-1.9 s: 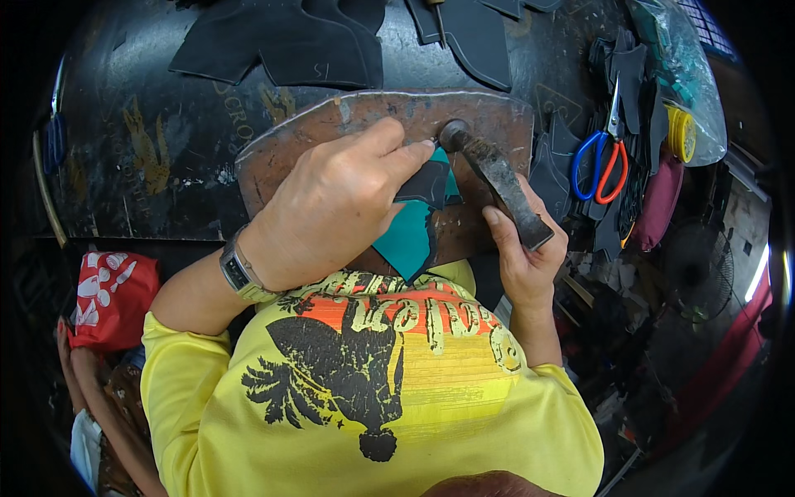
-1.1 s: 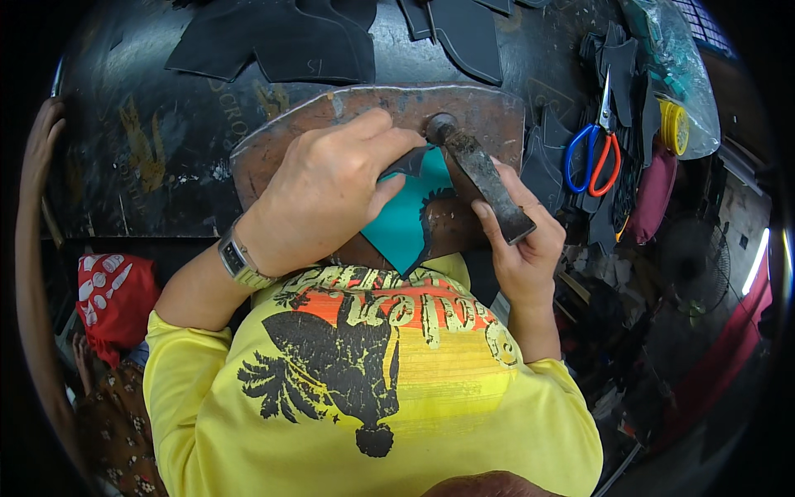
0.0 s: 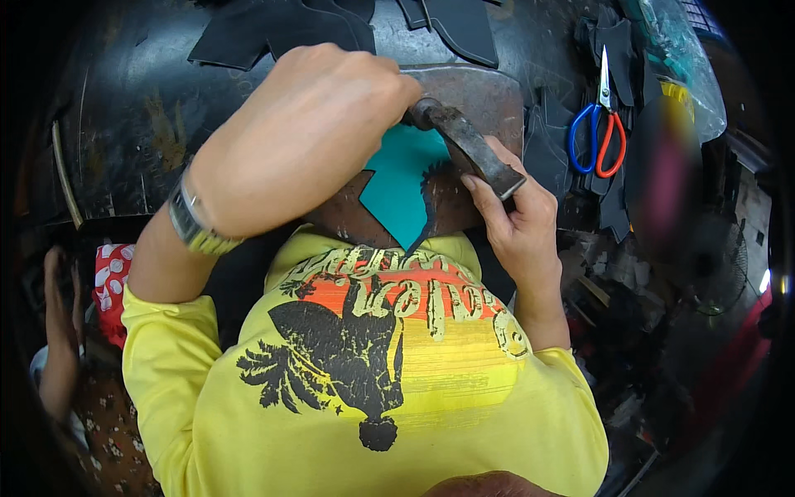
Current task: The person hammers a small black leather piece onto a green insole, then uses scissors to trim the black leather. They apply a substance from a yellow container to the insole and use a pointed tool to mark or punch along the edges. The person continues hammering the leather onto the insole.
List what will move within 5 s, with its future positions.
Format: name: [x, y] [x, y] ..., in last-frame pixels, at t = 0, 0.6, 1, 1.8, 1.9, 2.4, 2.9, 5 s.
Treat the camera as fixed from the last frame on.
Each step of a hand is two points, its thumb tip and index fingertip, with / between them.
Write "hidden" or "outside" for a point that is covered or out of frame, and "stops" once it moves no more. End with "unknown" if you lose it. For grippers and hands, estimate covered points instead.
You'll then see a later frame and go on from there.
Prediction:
green-lined black leather piece: [400, 171] [406, 172] [414, 168] [418, 161] [413, 159] [406, 151] [378, 160] [416, 162]
wooden-handled hammer: [477, 152] [476, 153] [520, 154] [494, 91] [507, 107] stops
left hand: [373, 124]/[388, 105] [382, 148]/[389, 134] [381, 153]/[392, 136] [380, 149]/[380, 133] [380, 146]/[379, 130] [383, 141]/[376, 128] [336, 139]/[350, 121] [360, 138]/[371, 126]
right hand: [472, 184]/[478, 146] [471, 186]/[475, 140] [482, 183]/[493, 128] [486, 153]/[488, 110] [444, 169]/[440, 128] [411, 173]/[405, 121] [404, 181]/[392, 130] [506, 135]/[514, 91]

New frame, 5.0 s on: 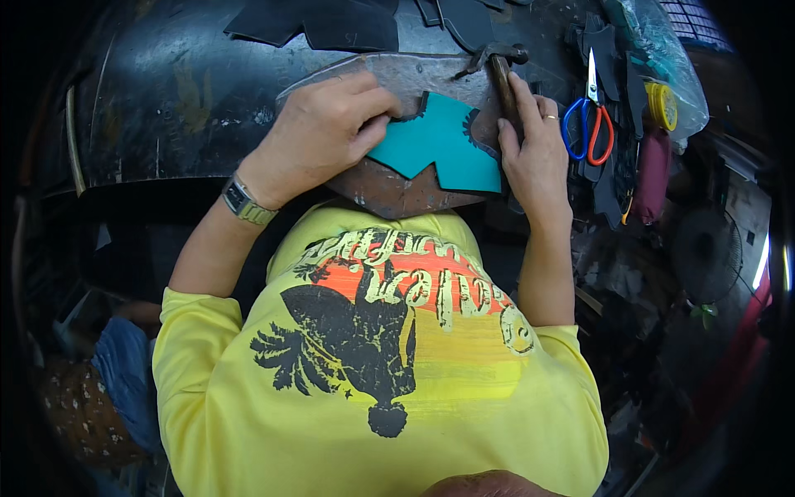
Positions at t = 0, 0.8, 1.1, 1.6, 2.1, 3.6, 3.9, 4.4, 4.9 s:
green-lined black leather piece: [429, 139] [427, 132] [428, 135] [429, 131] [428, 109] [444, 170] [438, 183] stops
wooden-handled hammer: [504, 94] [488, 134] [490, 130] [520, 134] [527, 75] [512, 82] stops
left hand: [377, 116]/[390, 105] [398, 108]/[397, 99] [397, 106]/[397, 94] [379, 107]/[377, 98] [368, 111]/[372, 96] [411, 152]/[418, 118] [412, 169]/[418, 138] [419, 172]/[421, 156] [416, 171]/[416, 157]
right hand: [506, 122]/[514, 83] [487, 166]/[488, 130] [483, 174]/[486, 129] [480, 172]/[482, 137] [522, 89]/[546, 54] [489, 147]/[490, 122] [475, 154]/[461, 135] [471, 155]/[452, 143] [466, 170]/[458, 157]

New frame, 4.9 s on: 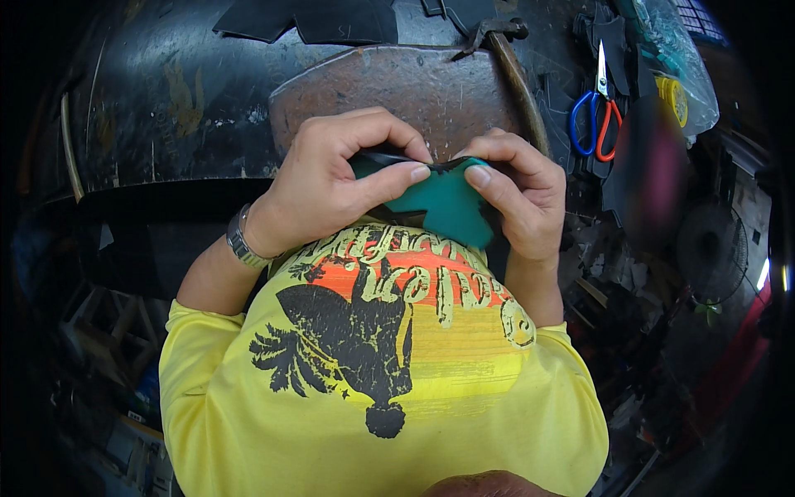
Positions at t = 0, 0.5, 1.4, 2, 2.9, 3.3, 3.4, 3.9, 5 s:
green-lined black leather piece: [437, 194] [442, 212] [440, 143] [438, 202] [476, 136] [457, 129] [455, 131] [447, 129] [438, 169]
left hand: [415, 176]/[415, 160] [418, 197]/[421, 174] [377, 188]/[398, 179] [409, 177]/[417, 145] [422, 165]/[419, 85] [446, 177]/[452, 164] [446, 179]/[453, 167] [439, 183]/[452, 175] [417, 142]/[426, 122]
right hand: [468, 175]/[459, 161] [465, 197]/[457, 181] [459, 208]/[462, 187] [479, 179]/[491, 132] [511, 166]/[517, 171] [507, 138]/[514, 87] [497, 140]/[503, 88] [496, 145]/[495, 89] [474, 148]/[462, 123]

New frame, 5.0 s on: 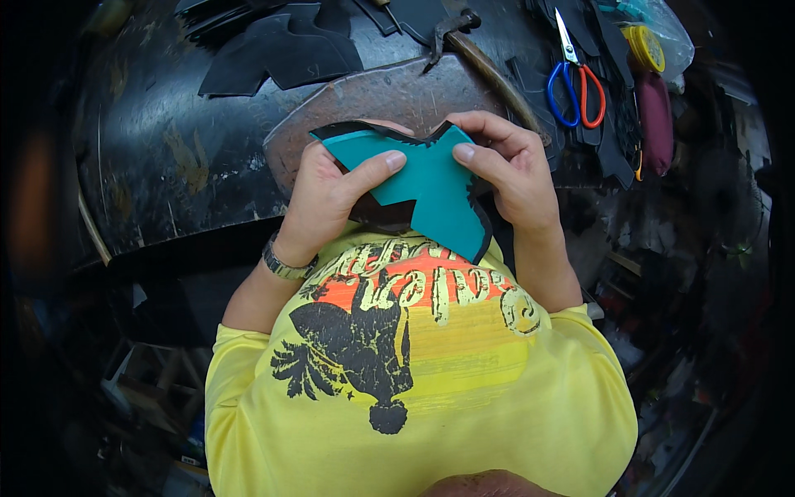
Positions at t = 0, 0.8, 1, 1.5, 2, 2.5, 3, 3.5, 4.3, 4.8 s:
green-lined black leather piece: [425, 176] [401, 198] [396, 208] [399, 193] [396, 192] [397, 165] [358, 120] [378, 146] stops
left hand: [399, 156]/[405, 135] [374, 156]/[382, 136] [366, 167]/[375, 152] [376, 150]/[374, 123] [378, 146]/[385, 130] [307, 66]/[304, 55] [390, 141]/[393, 130] [393, 171]/[389, 175] [392, 170]/[388, 173] [390, 174]/[377, 182]
right hand: [453, 148]/[437, 129] [409, 157]/[394, 154] [401, 163]/[386, 165] [405, 152]/[396, 147] [409, 168]/[398, 151] [436, 136]/[434, 119] [422, 124]/[423, 91] [437, 160]/[419, 140] [426, 152]/[418, 146] [416, 165]/[417, 150]

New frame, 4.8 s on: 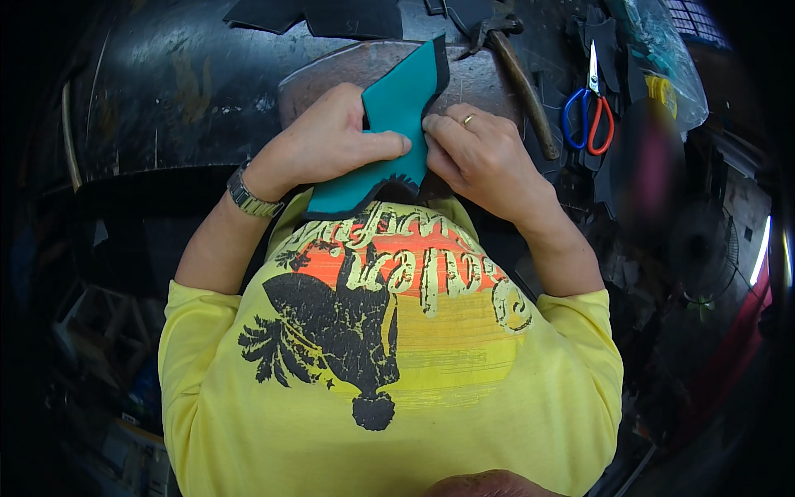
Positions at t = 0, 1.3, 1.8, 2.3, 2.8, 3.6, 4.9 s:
green-lined black leather piece: [393, 122] [400, 126] [407, 116] [409, 119] [408, 119] [403, 127] [420, 87]
left hand: [402, 147]/[384, 153] [406, 152]/[393, 150] [409, 136]/[409, 128] [412, 141]/[419, 127] [411, 140]/[416, 125] [394, 121]/[404, 125] [372, 72]/[377, 28]
right hand: [427, 145]/[434, 130] [438, 128]/[436, 116] [443, 115]/[438, 114] [437, 115]/[435, 111] [440, 113]/[440, 111] [447, 107]/[435, 108] [463, 100]/[455, 66]

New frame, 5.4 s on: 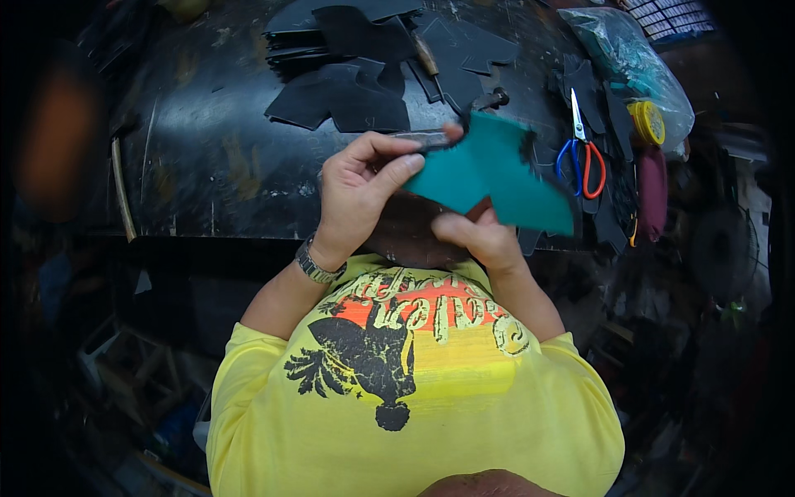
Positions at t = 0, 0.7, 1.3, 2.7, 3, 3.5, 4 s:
green-lined black leather piece: [479, 169] [468, 178] [462, 177] [456, 191] stops
left hand: [413, 159]/[412, 144] [409, 170]/[410, 162] [402, 183]/[406, 170] [410, 179]/[410, 178] [399, 193]/[405, 176] [402, 184]/[397, 175] [406, 184]/[407, 178]
right hand: [443, 219]/[449, 140] [432, 189]/[428, 181] [429, 193]/[420, 191] [419, 208]/[419, 198] [417, 210]/[416, 199] stops

